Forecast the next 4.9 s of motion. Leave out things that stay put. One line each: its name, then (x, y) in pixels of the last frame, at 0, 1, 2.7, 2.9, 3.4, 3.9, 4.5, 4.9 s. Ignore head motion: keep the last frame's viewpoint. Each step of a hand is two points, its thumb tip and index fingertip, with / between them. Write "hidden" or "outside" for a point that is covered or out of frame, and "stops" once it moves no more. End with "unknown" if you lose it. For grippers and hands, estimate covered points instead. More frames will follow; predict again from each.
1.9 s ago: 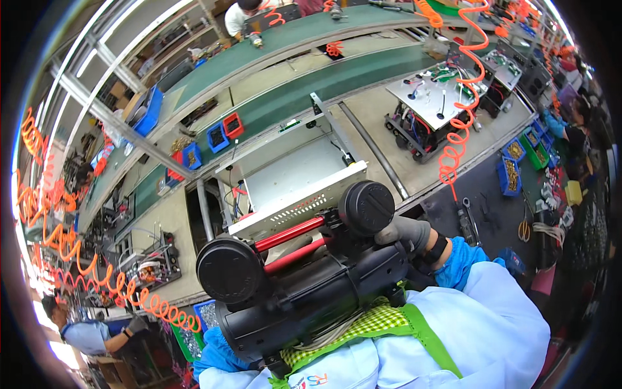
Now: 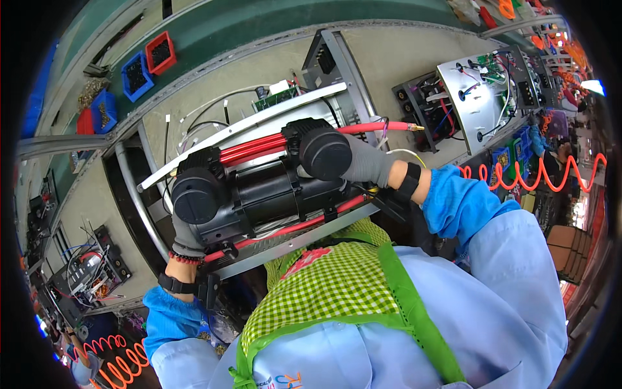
black twin-cylinder compressor pump: (267, 193) (278, 195) (281, 197) (282, 197) (280, 201) (278, 205) (266, 195) (273, 188)
left hand: (187, 189)/(201, 174) (209, 190)/(231, 192) (215, 188)/(233, 188) (216, 191)/(230, 189) (215, 197)/(225, 194) (211, 213)/(218, 206) (218, 194)/(233, 190) (220, 185)/(231, 183)
right hand: (308, 172)/(301, 154) (299, 162)/(306, 157) (304, 164)/(312, 160) (305, 170)/(311, 162) (309, 177)/(318, 170) (306, 179)/(316, 160) (282, 200)/(291, 172) (245, 192)/(265, 153)

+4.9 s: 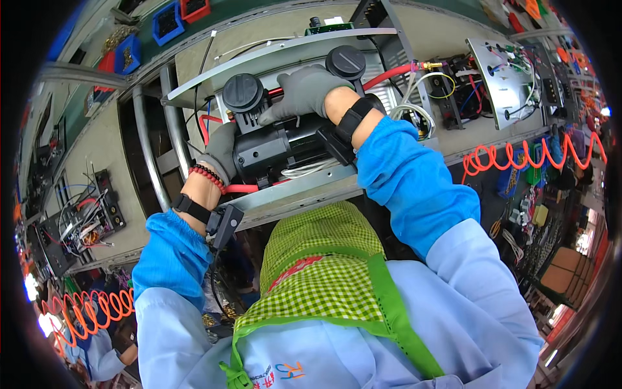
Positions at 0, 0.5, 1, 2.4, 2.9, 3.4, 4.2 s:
left hand: (238, 124)/(251, 124) (185, 221)/(196, 186) (177, 307)/(173, 304) (276, 203)/(276, 192) (278, 194)/(276, 188) (279, 192)/(277, 189) (278, 191)/(282, 189)
right hand: (267, 124)/(293, 94) (266, 123)/(290, 97) (269, 114)/(277, 90) (270, 116)/(278, 86) (270, 111)/(284, 82) (269, 112)/(284, 84) unknown

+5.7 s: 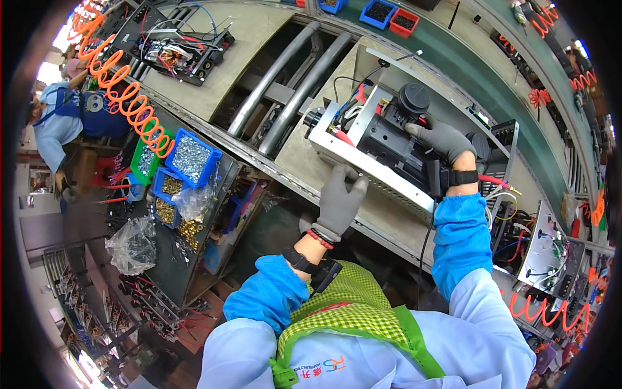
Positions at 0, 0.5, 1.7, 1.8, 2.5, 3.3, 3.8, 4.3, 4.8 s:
pneumatic screwdriver with orange coiled hose: hidden hidden hidden hidden (155, 194) (163, 182) (146, 174) (216, 173) (339, 240)
left hand: (362, 179)/(356, 180) (360, 190)/(339, 165) (349, 215)/(342, 191) (333, 225)/(328, 202) (215, 170)/(212, 154) (210, 162)/(214, 153) (181, 167)/(186, 162) (199, 157)/(215, 153) (336, 201)/(338, 218)
right hand: (407, 128)/(420, 123) (409, 130)/(421, 121) (413, 128)/(423, 120) (413, 128)/(423, 121) (198, 163)/(202, 134) (175, 173)/(176, 159) (157, 164)/(164, 149) (240, 207)/(264, 191) (337, 280)/(363, 252)

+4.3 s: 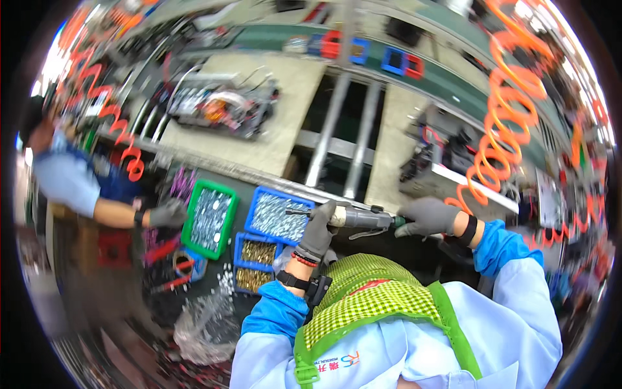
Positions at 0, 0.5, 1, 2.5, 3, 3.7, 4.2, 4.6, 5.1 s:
pneumatic screwdriver with orange coiled hose: (358, 219) (443, 241) (471, 259) (465, 263) (457, 262) (452, 247) (454, 246) (454, 246) (458, 258)
left hand: (329, 209)/(341, 203) (431, 216)/(433, 228) (464, 214)/(467, 222) (471, 220)/(473, 222) (470, 215)/(473, 220) (458, 207)/(462, 212) (454, 208)/(457, 212) (463, 213)/(465, 214) (463, 209)/(463, 211)
right hand: (398, 237)/(403, 221) (455, 265)/(464, 239) (468, 278)/(474, 265) (472, 281)/(476, 276) (459, 277)/(465, 269) (452, 261)/(456, 258) (459, 256)/(454, 259) (458, 260)/(456, 259) (463, 275)/(464, 269)

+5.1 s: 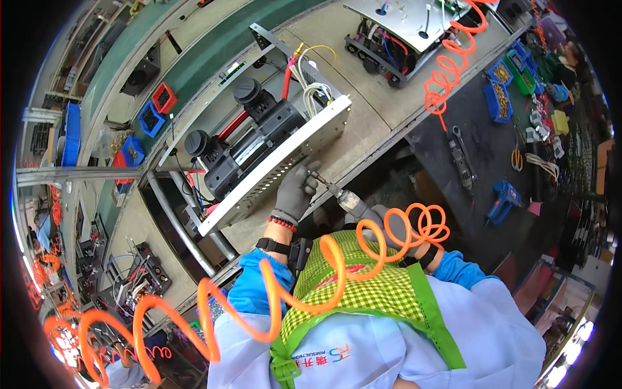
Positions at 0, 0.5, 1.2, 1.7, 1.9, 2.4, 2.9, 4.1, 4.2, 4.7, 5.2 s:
pneumatic screwdriver with orange coiled hose: (356, 206) (359, 210) (357, 208) (360, 205) (361, 204) (363, 203) (362, 208) (356, 193) (352, 189) (350, 189) (350, 185)
left hand: (301, 169)/(310, 162) (311, 171)/(316, 159) (312, 170)/(324, 166) (310, 166)/(325, 164) (306, 165)/(322, 163) (306, 167)/(319, 162) (302, 171)/(316, 164) (308, 154)/(323, 152) (305, 148)/(319, 146) (306, 163)/(315, 159) (292, 184)/(300, 175)
right hand: (366, 235)/(368, 220) (367, 239)/(375, 227) (370, 237)/(370, 225) (381, 233)/(380, 232) (379, 233)/(378, 229) (374, 233)/(376, 215) (374, 233)/(376, 218) (364, 227)/(367, 211) (356, 221)/(362, 207) (368, 222)/(368, 208) (371, 226)/(369, 214)

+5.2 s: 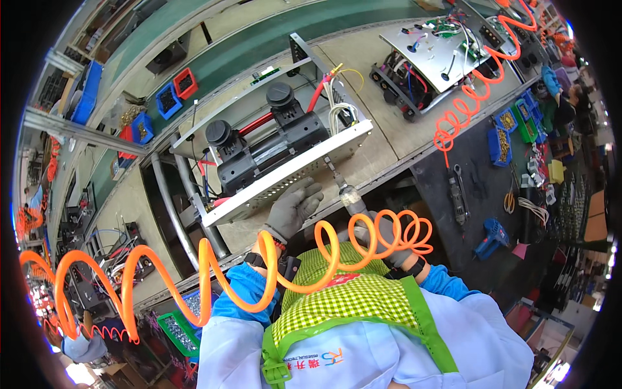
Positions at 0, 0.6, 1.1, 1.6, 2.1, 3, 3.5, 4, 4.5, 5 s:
pneumatic screwdriver with orange coiled hose: (354, 203) (340, 229) (321, 242) (303, 236) (300, 235) (291, 243) (284, 245) (289, 240) (235, 296) (212, 337)
left hand: (302, 192)/(310, 186) (285, 194)/(293, 194) (270, 213)/(280, 209) (260, 203)/(270, 202) (258, 223)/(266, 220) (251, 214)/(245, 180) (250, 213)/(246, 180) (247, 214)/(238, 180) (245, 301)/(221, 278) (223, 342)/(210, 339)
right hand: (367, 245)/(367, 233) (363, 255)/(362, 245) (339, 269)/(338, 259) (318, 264)/(318, 256) (319, 269)/(319, 261) (295, 275)/(293, 267) (281, 273)/(278, 261) (291, 277)/(287, 259) (249, 298)/(230, 290) (235, 290)/(219, 281)

